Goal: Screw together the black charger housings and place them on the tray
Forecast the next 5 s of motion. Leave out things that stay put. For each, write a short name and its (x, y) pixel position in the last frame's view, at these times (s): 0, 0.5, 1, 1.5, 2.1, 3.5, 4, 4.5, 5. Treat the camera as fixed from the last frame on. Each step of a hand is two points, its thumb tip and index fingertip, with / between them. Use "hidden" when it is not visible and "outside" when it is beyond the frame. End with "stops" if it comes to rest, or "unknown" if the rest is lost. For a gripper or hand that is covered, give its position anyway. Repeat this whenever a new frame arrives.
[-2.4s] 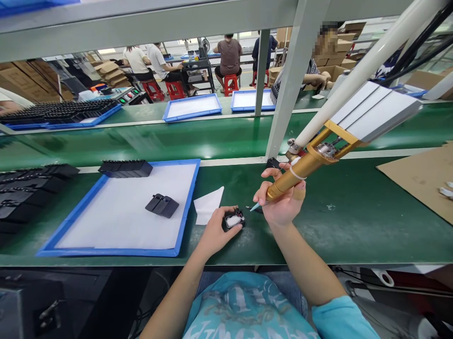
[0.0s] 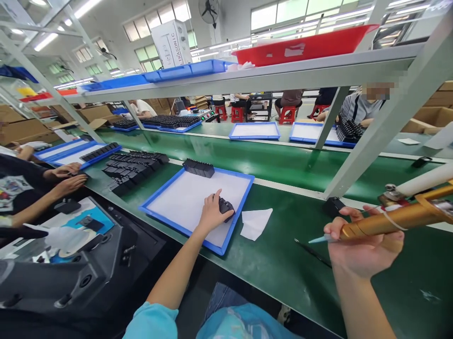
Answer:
gold glue dispenser with blue nozzle: (407, 218) (401, 217) (401, 219) (405, 218) (413, 214) (407, 215) (404, 214) (389, 214) (388, 211)
black charger housing: (221, 203) (210, 226) (213, 231) (214, 234) hidden (216, 172) stops
pair of black charger housings: (228, 208) (230, 221) (235, 226) (235, 227) (227, 175) (223, 174) stops
black charger housing: (334, 207) (334, 207) (334, 207) (334, 207) (334, 207) (334, 207) (334, 207) (319, 202) (305, 197)
left hand: (231, 210)/(220, 190) (197, 211)/(225, 198) (201, 215)/(230, 200) (202, 219)/(231, 201) (232, 177)/(224, 167) (223, 184)/(222, 185) (226, 178)/(222, 183) unknown
right hand: (401, 232)/(363, 208) (400, 229)/(366, 208) (407, 233)/(366, 208) (403, 231)/(366, 207) (403, 232)/(365, 208) (402, 230)/(365, 208) (390, 228)/(362, 212) (379, 231)/(356, 216) (385, 228)/(361, 215)

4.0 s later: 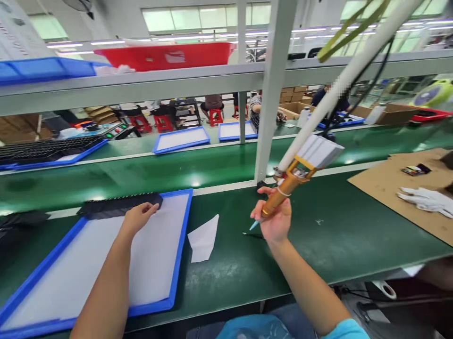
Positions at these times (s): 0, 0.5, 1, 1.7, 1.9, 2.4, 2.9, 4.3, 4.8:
black charger housing: (262, 188) (252, 190) (243, 191) (227, 256) (228, 259) (230, 265) (236, 252) (250, 245) (232, 248)
right hand: (286, 198)/(271, 193) (281, 205)/(267, 198) (283, 200)/(271, 196) (285, 201)/(270, 196) (286, 202)/(271, 196) (285, 204)/(272, 193) (287, 211)/(268, 200) (286, 211)/(267, 198) (288, 207)/(268, 195)

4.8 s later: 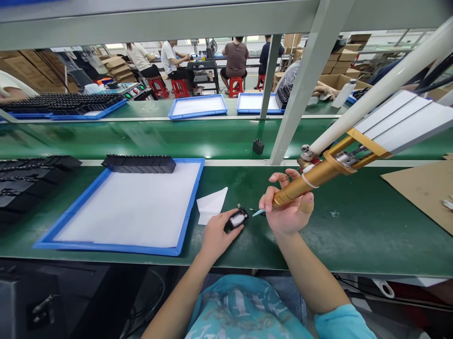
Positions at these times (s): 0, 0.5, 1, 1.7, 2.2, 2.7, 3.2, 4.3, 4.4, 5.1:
gold glue dispenser with blue nozzle: (326, 170) (324, 170) (322, 170) (316, 171) (314, 172) (317, 169) (318, 165) (316, 169) (318, 167) (319, 172)
black charger housing: (236, 219) (234, 218) (210, 212) (179, 204) (169, 198) (159, 191) stops
black charger housing: (258, 147) (258, 147) (258, 147) (258, 147) (258, 147) (212, 141) (232, 234) (234, 233) stops
left hand: (241, 226)/(239, 212) (242, 218)/(244, 207) (244, 222)/(242, 210) (180, 194)/(181, 188) (188, 166)/(176, 148) (217, 148)/(212, 140) (225, 247)/(243, 225) (234, 239)/(233, 221) (236, 241)/(229, 216) (238, 235)/(234, 222)

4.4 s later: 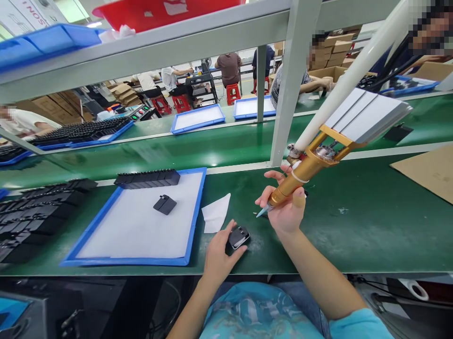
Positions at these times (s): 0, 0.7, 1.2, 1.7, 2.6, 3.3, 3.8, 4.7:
black charger housing: (239, 238) (239, 236) (247, 227) (247, 226) (259, 225) (246, 226) (244, 224) (236, 231)
left hand: (243, 247)/(233, 222) (244, 240)/(239, 228) (251, 232)/(246, 219) (251, 232)/(247, 218) (263, 229)/(259, 214) (248, 233)/(247, 219) (251, 227)/(252, 217) (233, 215)/(237, 210)
right hand: (300, 188)/(283, 172) (300, 191)/(278, 175) (300, 194)/(279, 182) (302, 193)/(279, 179) (300, 194)/(279, 186) (305, 190)/(281, 177) stops

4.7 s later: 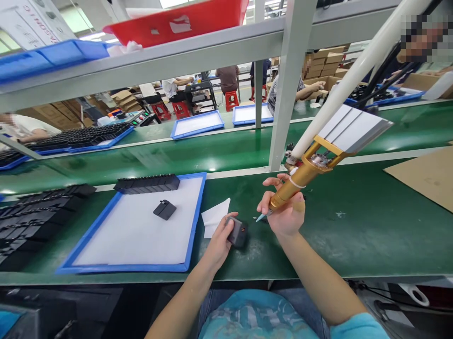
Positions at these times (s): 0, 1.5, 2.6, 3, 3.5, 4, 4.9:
black charger housing: (165, 210) (172, 208) (189, 180) (187, 181) stops
black charger housing: (237, 233) (164, 207) (181, 179) stops
black charger housing: (290, 149) (290, 149) (290, 149) (290, 149) (290, 149) (232, 192) (231, 223)
left hand: (233, 219)/(237, 213) (180, 209)/(176, 199) (194, 180)/(190, 172) (191, 181)/(186, 167) (230, 164)/(220, 148) (235, 204)/(233, 185) (235, 233)/(235, 217)

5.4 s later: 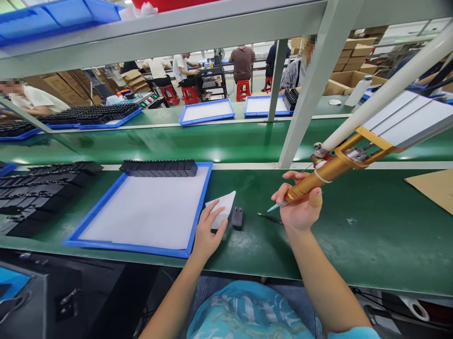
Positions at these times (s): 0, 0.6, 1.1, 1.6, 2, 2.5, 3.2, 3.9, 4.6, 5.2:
black charger housing: (238, 218) (238, 218) (238, 218) (238, 218) (237, 215) (236, 213) (237, 221) (244, 229) (251, 227) (256, 222)
white tissue: (222, 209) (227, 289) (229, 294) (239, 303) (251, 216) (220, 190) stops
left hand: (225, 219)/(226, 208) (224, 291)/(232, 293) (229, 279)/(229, 281) (236, 301)/(248, 298) (236, 208)/(247, 204) (244, 215)/(238, 203) (242, 225)/(241, 206) (250, 241)/(242, 219) (254, 234)/(252, 221) (260, 230)/(255, 218)
right hand: (317, 187)/(297, 179) (319, 186)/(297, 179) (321, 183)/(296, 178) (320, 185)/(296, 179) (319, 183)/(298, 178) (317, 184)/(297, 178) (317, 185)/(297, 179) (317, 191)/(305, 175) (318, 197)/(295, 189) (319, 198)/(297, 177)

